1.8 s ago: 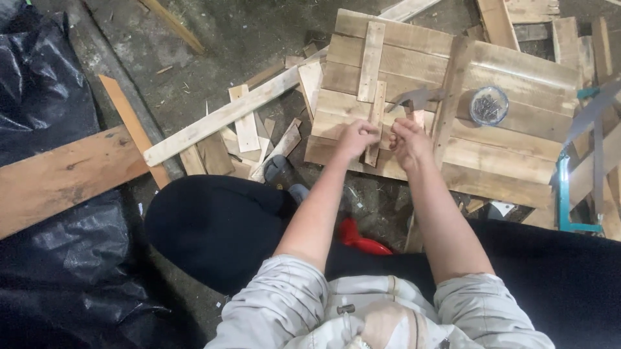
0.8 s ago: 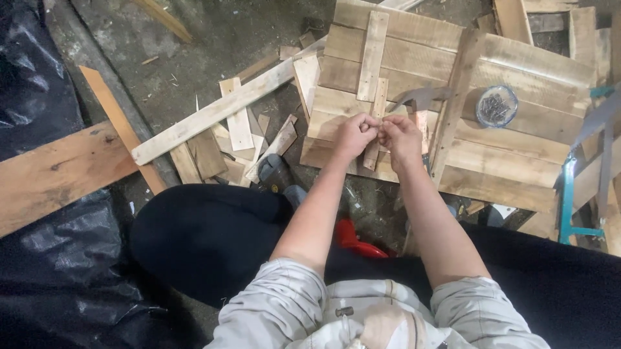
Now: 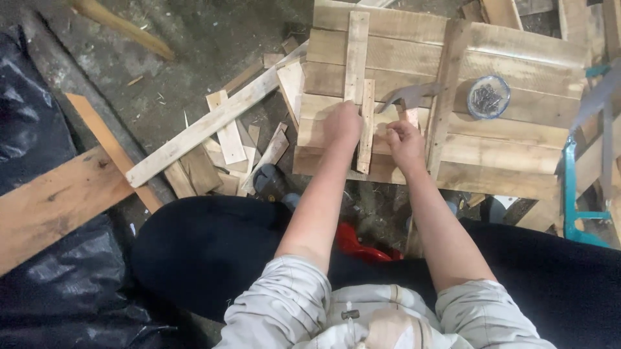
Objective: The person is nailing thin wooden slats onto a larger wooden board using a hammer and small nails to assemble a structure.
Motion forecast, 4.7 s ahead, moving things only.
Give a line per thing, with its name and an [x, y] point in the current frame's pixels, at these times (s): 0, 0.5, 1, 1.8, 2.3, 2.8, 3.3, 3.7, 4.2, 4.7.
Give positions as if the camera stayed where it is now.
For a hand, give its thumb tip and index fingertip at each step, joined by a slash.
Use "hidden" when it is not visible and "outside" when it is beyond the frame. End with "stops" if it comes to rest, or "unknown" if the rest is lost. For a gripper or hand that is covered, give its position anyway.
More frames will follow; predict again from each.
claw hammer: [410, 112] [410, 112] [410, 112] [410, 112] [410, 112] [410, 118] [410, 120] [402, 134] [395, 137] [399, 143]
left hand: [354, 115]/[354, 116] [359, 114]/[356, 117] [363, 115]/[363, 111] [362, 115]/[361, 115] [365, 117]/[362, 117] [366, 120]/[362, 119] [368, 145]/[365, 142] [368, 148]/[364, 143] [366, 148]/[362, 151] [361, 145]/[357, 149]
right hand: [392, 131]/[389, 128] [394, 131]/[391, 129] [392, 130]/[388, 127] [390, 131]/[387, 127] [394, 128]/[391, 124] [405, 136]/[426, 115] [407, 141]/[417, 124] [399, 149]/[404, 144] [389, 149]/[396, 149] [396, 156]/[403, 158]

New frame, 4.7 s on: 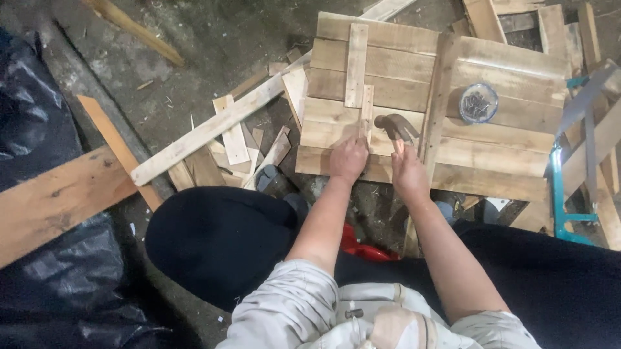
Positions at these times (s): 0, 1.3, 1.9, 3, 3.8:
claw hammer: [399, 143] [401, 142] [396, 138] [404, 119] [397, 129]
right hand: [396, 153]/[402, 155] [395, 150]/[402, 151] [387, 148]/[397, 154] [395, 127]/[403, 130] [399, 142]/[411, 141]

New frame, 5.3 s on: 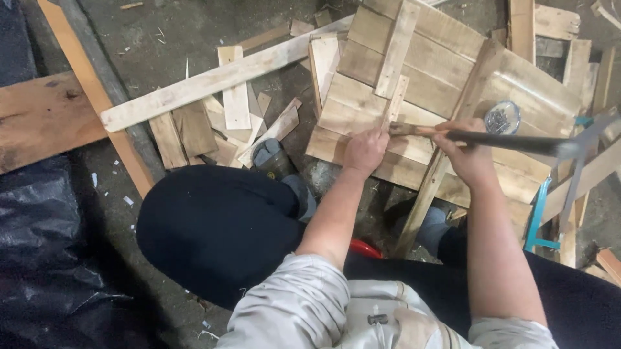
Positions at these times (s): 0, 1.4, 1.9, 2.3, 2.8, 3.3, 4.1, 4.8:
claw hammer: [471, 138] [403, 103] [404, 85] [403, 77] [435, 73] [439, 190] [419, 152] [424, 158]
right hand: [434, 142]/[435, 136] [410, 115]/[416, 105] [411, 113]/[420, 104] [415, 103]/[417, 94] [427, 97]/[434, 98] [453, 192]/[432, 180] [410, 168]/[417, 172] [413, 173]/[418, 176]

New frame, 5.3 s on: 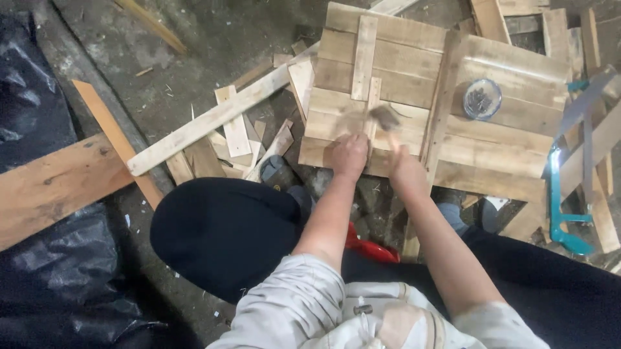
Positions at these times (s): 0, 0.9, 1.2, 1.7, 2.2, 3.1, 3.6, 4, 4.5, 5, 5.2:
claw hammer: [393, 139] [413, 93] [402, 112] [417, 125] [418, 120] [422, 121] stops
left hand: [366, 139]/[361, 144] [361, 132]/[362, 132] [367, 133]/[361, 135] [347, 120]/[349, 113] [349, 118]/[353, 109] [342, 117]/[346, 109] [356, 123]/[358, 116] [355, 120]/[359, 115] [358, 123]/[361, 115] stops
right hand: [388, 146]/[396, 151] [403, 108]/[411, 113] [398, 128]/[405, 135] [412, 141]/[417, 147] [412, 134]/[417, 142] [417, 135]/[420, 139] stops

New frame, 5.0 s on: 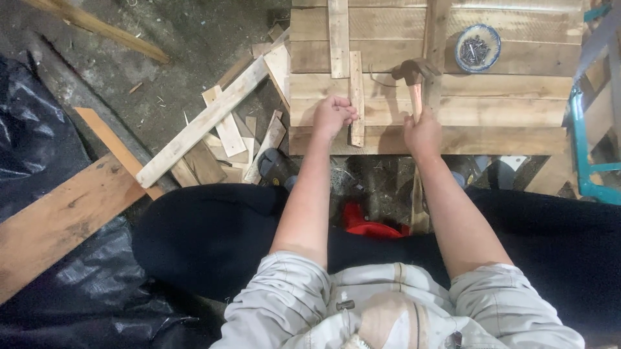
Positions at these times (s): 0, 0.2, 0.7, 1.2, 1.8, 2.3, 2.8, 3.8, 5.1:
claw hammer: [415, 96] [415, 97] [415, 97] [414, 96] [415, 96] [415, 96] [414, 95] [394, 133] [425, 134]
large wooden plank board: [434, 63] [434, 63] [434, 63] [434, 63] [434, 63] [434, 63] [434, 63] [434, 63] [428, 81]
left hand: [348, 111]/[346, 102] [348, 112]/[346, 103] [344, 113]/[346, 101] [349, 112]/[356, 108] [359, 115]/[360, 112] [357, 117]/[360, 110] [359, 119]/[363, 114] [354, 121]/[352, 111] [288, 111]/[280, 123]
right hand: [411, 118]/[416, 118] [410, 117]/[416, 118] [411, 118]/[416, 118] [409, 117]/[415, 119] [410, 116]/[417, 117] [408, 117]/[415, 117] [409, 117]/[415, 119] [393, 146]/[403, 155] [412, 142]/[426, 132]

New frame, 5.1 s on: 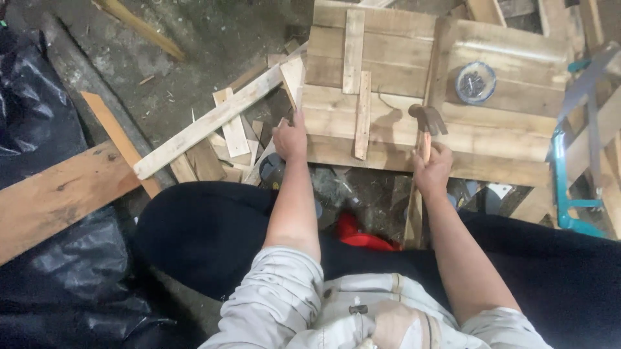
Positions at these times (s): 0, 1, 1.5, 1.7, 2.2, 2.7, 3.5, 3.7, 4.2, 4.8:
claw hammer: [426, 143] [447, 122] [451, 101] [448, 97] [402, 120] [401, 118] [380, 128] [392, 118] [385, 138] [378, 137]
large wooden plank board: [433, 94] [433, 84] [433, 65] [433, 63] [428, 71] [426, 74] [421, 76] [421, 74] [418, 77] [401, 63]
left hand: [298, 110]/[287, 122] [306, 102]/[298, 120] [308, 76]/[300, 92] [312, 79]/[297, 90] [314, 86]/[295, 90] [311, 91]/[295, 96] [307, 93]/[291, 97] [306, 93]/[290, 97] [298, 98]/[291, 99] [315, 109]/[313, 101]
right hand: [414, 150]/[427, 142] [431, 124]/[433, 129] [436, 98]/[438, 102] [431, 103]/[437, 104] [398, 133]/[399, 145] [393, 134]/[399, 142] [378, 138]/[385, 146] [385, 132]/[394, 137] [380, 135]/[378, 143] [371, 138]/[377, 142]

